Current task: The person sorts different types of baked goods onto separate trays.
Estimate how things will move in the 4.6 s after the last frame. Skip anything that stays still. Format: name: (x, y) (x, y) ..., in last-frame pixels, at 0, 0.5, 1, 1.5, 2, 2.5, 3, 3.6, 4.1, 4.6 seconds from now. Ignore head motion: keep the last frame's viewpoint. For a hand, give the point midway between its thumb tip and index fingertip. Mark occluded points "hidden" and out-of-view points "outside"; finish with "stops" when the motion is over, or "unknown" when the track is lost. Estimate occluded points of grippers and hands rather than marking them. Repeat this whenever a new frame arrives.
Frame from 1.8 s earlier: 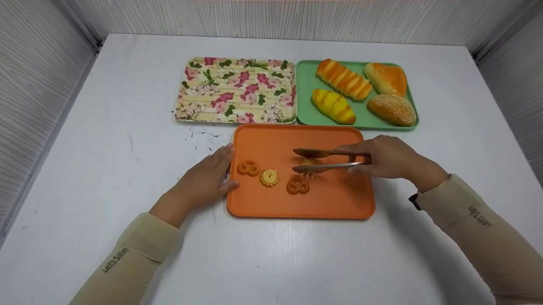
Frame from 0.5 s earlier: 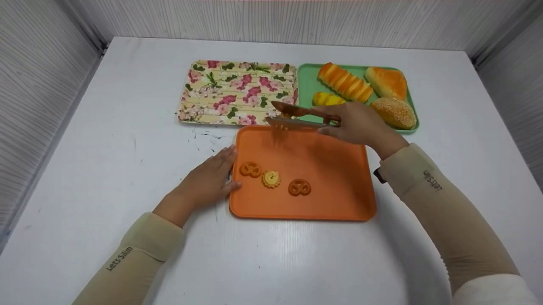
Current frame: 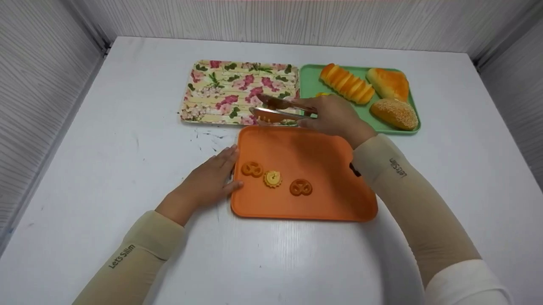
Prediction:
metal serving tongs: (286, 109) (267, 108) (258, 112) (257, 110) (268, 100) (286, 116) (305, 139) (326, 164) (327, 179) (326, 181)
flower-shaped swirl cookie: (267, 111) hidden hidden hidden (243, 115) stops
right hand: (290, 109) (269, 108) (260, 110) (260, 109) (272, 100) (289, 116) (309, 137) (330, 163) (333, 177) (332, 179)

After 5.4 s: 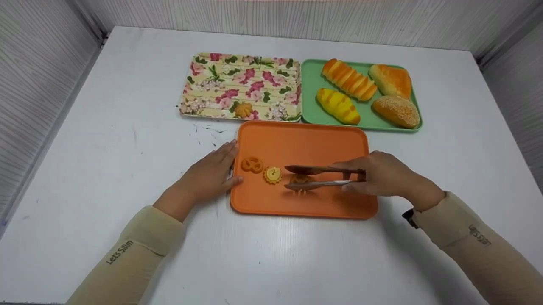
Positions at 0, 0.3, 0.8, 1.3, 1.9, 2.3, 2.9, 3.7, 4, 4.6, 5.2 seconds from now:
metal serving tongs: (327, 176) (326, 176) (326, 174) (326, 173) (315, 149) (304, 121) (287, 106) (285, 105) (287, 103) (297, 128) (303, 160)
brown pretzel cookie: (300, 180) (301, 181) (300, 178) (299, 177) (288, 152) (282, 124) (270, 111) stops
right hand: (332, 175) (332, 174) (331, 173) (332, 172) (323, 149) (310, 121) (291, 108) (291, 107) (292, 104) (302, 127) (307, 157)

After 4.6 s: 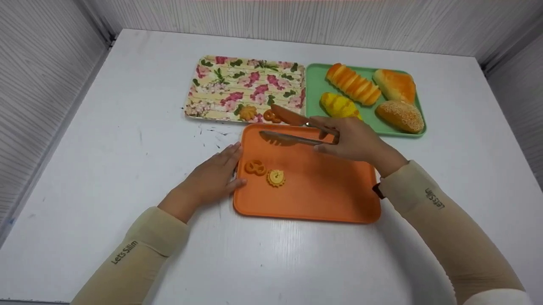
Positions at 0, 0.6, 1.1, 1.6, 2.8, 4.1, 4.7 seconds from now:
metal serving tongs: (301, 131) (307, 163) (303, 173) (302, 173) (306, 150) (300, 94) (301, 92)
round yellow scalloped cookie: (276, 177) (276, 177) (276, 177) (275, 176) (279, 151) (287, 95) (288, 94)
right hand: (306, 130) (311, 160) (309, 170) (306, 171) (311, 149) (305, 96) (305, 93)

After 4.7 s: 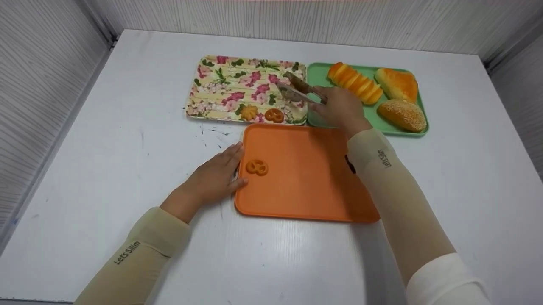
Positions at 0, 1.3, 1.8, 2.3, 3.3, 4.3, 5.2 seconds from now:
metal serving tongs: (302, 91) (296, 105) (289, 138) (283, 157) (278, 163) (281, 154) (288, 100)
brown pretzel cookie: (256, 168) (256, 168) (256, 168) (256, 168) (255, 165) (258, 155) (272, 100)
right hand: (306, 93) (302, 107) (295, 138) (289, 154) (284, 160) (289, 153) (293, 103)

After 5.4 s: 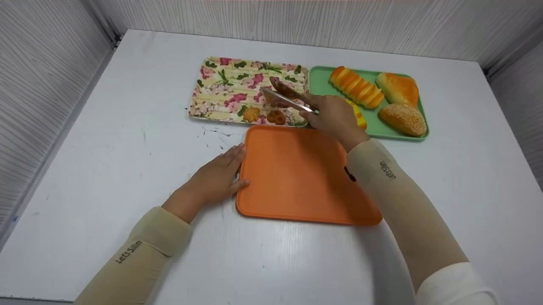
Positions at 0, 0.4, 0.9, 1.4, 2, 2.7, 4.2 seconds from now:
metal serving tongs: (290, 97) (290, 98) (288, 101) (288, 97) (299, 83) (357, 80) (415, 159)
right hand: (296, 100) (295, 102) (292, 103) (294, 100) (307, 88) (364, 84) (418, 163)

